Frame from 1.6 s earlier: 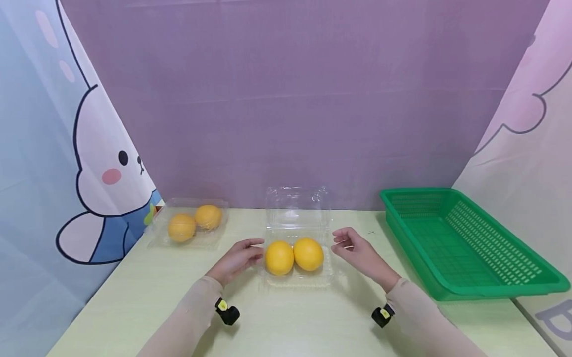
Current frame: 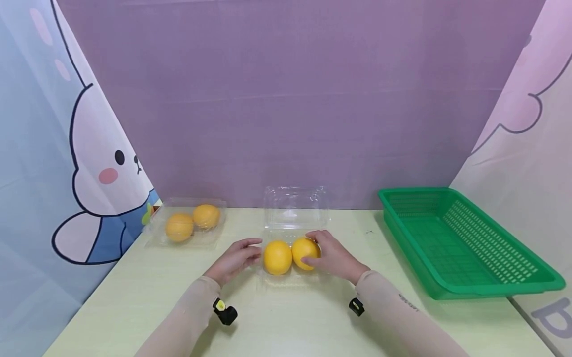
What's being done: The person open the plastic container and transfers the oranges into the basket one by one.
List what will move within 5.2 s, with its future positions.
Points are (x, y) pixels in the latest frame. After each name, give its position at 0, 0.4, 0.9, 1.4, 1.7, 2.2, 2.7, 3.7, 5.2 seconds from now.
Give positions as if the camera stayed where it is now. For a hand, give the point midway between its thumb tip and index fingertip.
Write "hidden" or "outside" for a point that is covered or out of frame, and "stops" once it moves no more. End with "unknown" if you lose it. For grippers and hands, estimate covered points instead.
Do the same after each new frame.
orange: (306, 254) (305, 253) (306, 253) (305, 252) (306, 249) (309, 245) (312, 239) (328, 223) (367, 200)
right hand: (302, 249) (299, 251) (299, 253) (299, 252) (301, 249) (303, 245) (307, 239) (324, 224) (363, 199)

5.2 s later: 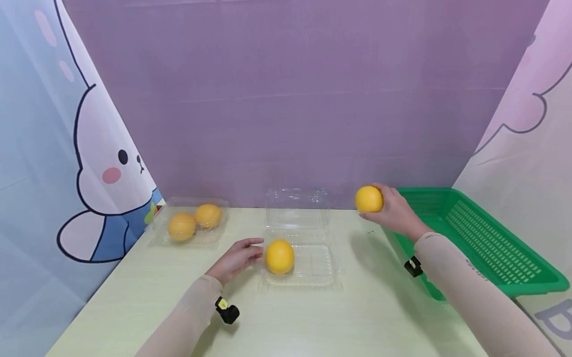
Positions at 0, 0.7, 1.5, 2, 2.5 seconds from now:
orange: (369, 200) (391, 194) (411, 196) (424, 204) (430, 209)
right hand: (365, 199) (386, 192) (408, 195) (422, 202) (429, 207)

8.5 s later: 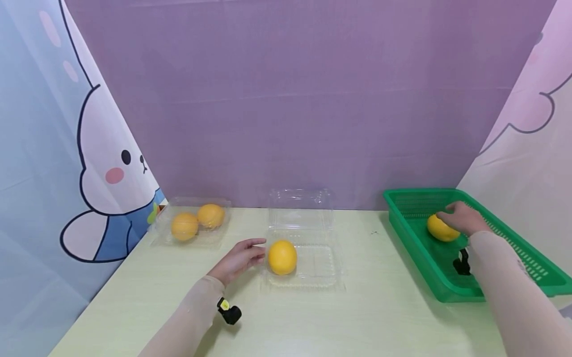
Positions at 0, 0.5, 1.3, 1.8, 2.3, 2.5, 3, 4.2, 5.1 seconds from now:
right hand: (442, 210) (434, 205) (415, 197) (398, 197) (384, 201) (378, 204) (363, 210) (318, 226) (297, 238)

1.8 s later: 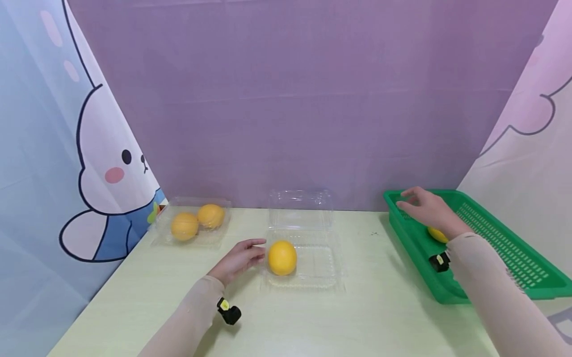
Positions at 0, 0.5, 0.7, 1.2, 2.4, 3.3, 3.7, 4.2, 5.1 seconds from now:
right hand: (398, 198) (385, 202) (378, 204) (363, 211) (318, 227) (297, 239) (288, 246) (282, 248) (276, 253)

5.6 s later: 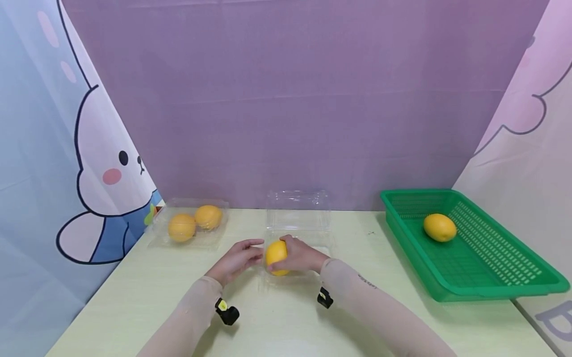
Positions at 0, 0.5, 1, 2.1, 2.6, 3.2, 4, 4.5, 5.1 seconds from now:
orange: (280, 258) (282, 257) (284, 255) (296, 244) (305, 240) (320, 233) (347, 221) (364, 213) (382, 207)
right hand: (273, 253) (274, 253) (278, 251) (290, 240) (300, 236) (316, 229) (342, 217) (360, 208) (379, 201)

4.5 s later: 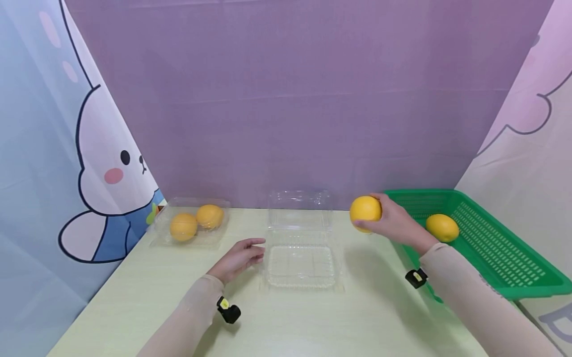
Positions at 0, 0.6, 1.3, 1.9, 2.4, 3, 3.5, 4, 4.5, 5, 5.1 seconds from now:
orange: (366, 213) (384, 207) (404, 203) (418, 206) (421, 210) (421, 216) (418, 221) (417, 226) stops
right hand: (361, 209) (381, 201) (401, 196) (417, 198) (421, 203) (420, 209) (416, 215) (413, 221) stops

